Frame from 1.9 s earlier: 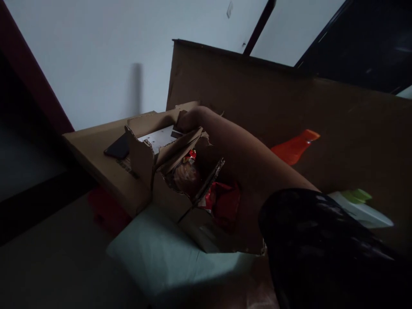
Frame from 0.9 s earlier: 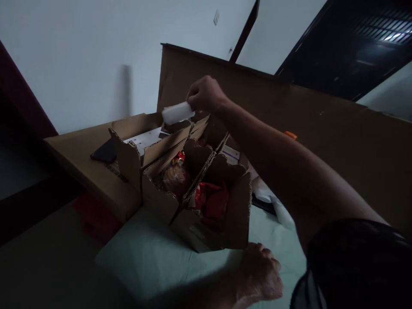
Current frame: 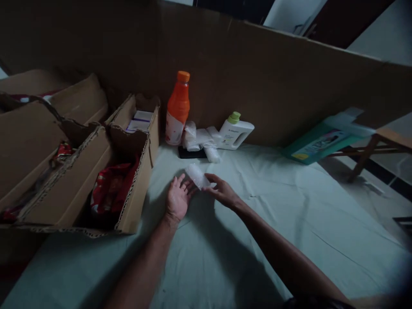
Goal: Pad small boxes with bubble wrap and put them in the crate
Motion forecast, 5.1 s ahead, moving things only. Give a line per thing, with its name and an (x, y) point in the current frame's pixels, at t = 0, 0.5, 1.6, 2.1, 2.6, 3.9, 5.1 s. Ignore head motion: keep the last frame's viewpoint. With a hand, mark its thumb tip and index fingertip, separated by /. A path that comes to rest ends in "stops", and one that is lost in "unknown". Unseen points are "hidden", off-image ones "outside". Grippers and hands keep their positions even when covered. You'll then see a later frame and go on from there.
bubble wrap piece: (198, 178) (207, 129) hidden hidden (206, 134) stops
bubble wrap piece: hidden hidden hidden (61, 48) hidden (193, 128) (193, 128)
left hand: (174, 175)/(185, 173) (182, 178)/(188, 177) unknown
right hand: (204, 186)/(203, 177) (214, 134)/(216, 133) (46, 98)/(63, 98) (80, 48)/(86, 52) unknown

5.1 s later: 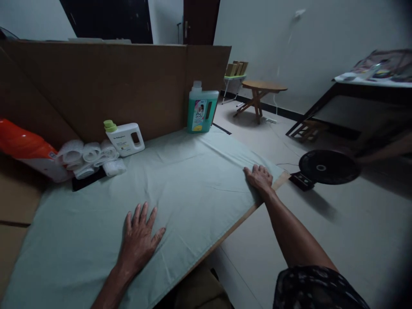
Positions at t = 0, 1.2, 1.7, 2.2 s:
cardboard box with red packet: (13, 215) (13, 215) (13, 215) outside
left hand: (161, 228)/(156, 209) (180, 280)/(175, 245) outside/(88, 289) outside

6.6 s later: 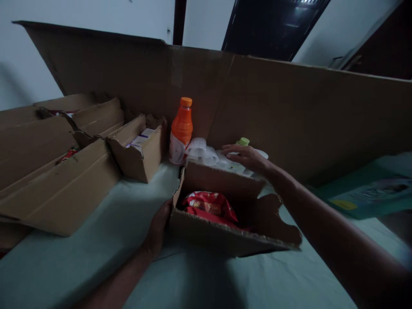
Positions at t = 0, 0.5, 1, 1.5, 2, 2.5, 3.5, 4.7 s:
cardboard box with red packet: hidden hidden (211, 215) (213, 213) (215, 202) (217, 198) (224, 198) (234, 213)
bubble wrap piece: (196, 148) (217, 132) (299, 240) (299, 240) (299, 240) (282, 234) (267, 282) outside
right hand: (227, 154)/(222, 154) (226, 148)/(223, 137) (319, 265)/(311, 256) (243, 249)/(244, 242) (246, 240)/(245, 226) (259, 263)/(254, 248) (242, 238)/(242, 220) outside

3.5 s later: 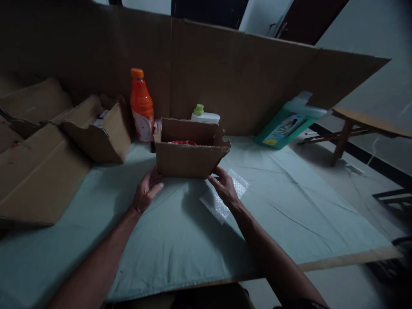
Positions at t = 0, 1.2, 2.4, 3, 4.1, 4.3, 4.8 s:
bubble wrap piece: (224, 196) (193, 224) (192, 233) (190, 232) (189, 227) (189, 225) (187, 231)
left hand: (162, 184)/(158, 170) (149, 186)/(142, 173) (177, 268)/(184, 266) (178, 292)/(189, 262) (178, 251)/(183, 238) (182, 250)/(185, 235) (178, 241)/(179, 227)
right hand: (207, 176)/(206, 167) (198, 252)/(191, 233) (192, 194)/(183, 193) (219, 275)/(204, 264) (203, 253)/(196, 243) (202, 253)/(193, 246) (199, 253)/(192, 243)

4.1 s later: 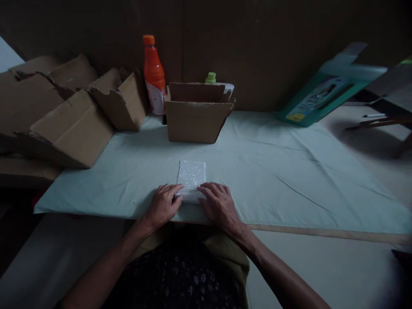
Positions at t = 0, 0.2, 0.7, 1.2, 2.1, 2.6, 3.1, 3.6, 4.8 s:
cardboard box with red packet: (197, 114) (197, 114) (197, 114) (197, 114) (204, 110) (188, 139) (177, 131) (186, 148) (251, 145)
bubble wrap piece: (191, 180) (192, 178) (190, 184) (185, 191) (217, 189) (265, 152) (232, 146) (214, 142) (214, 142)
left hand: (180, 194)/(185, 187) (183, 193)/(187, 184) (181, 188)/(183, 179) (184, 195)/(187, 188) (185, 112)/(189, 115) (169, 164)/(177, 162) (168, 165)/(175, 158) (165, 176)/(158, 161) (221, 170)/(214, 151)
right hand: (201, 199)/(195, 191) (200, 199)/(193, 193) (197, 199)/(192, 191) (193, 196)/(192, 187) (226, 190)/(223, 190) (287, 140)/(286, 136) (213, 138)/(206, 138) (217, 175)/(221, 156) (268, 174)/(271, 146)

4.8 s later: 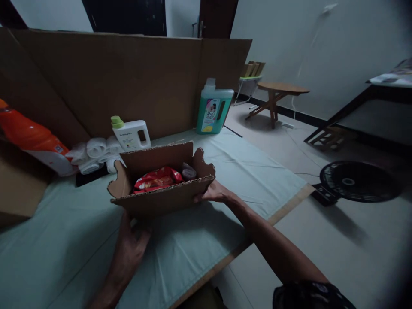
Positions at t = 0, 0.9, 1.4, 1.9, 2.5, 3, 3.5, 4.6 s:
cardboard box with red packet: (162, 183) (200, 149) (222, 130) (198, 145) stops
cardboard box with white and purple cartons: (19, 185) (19, 185) (19, 185) (19, 185) (19, 185) (18, 171) (7, 178) (65, 230)
left hand: (148, 222)/(137, 199) (167, 213)/(157, 193) (165, 213)/(160, 194) (166, 213)/(161, 193) outside/(175, 297) outside outside outside

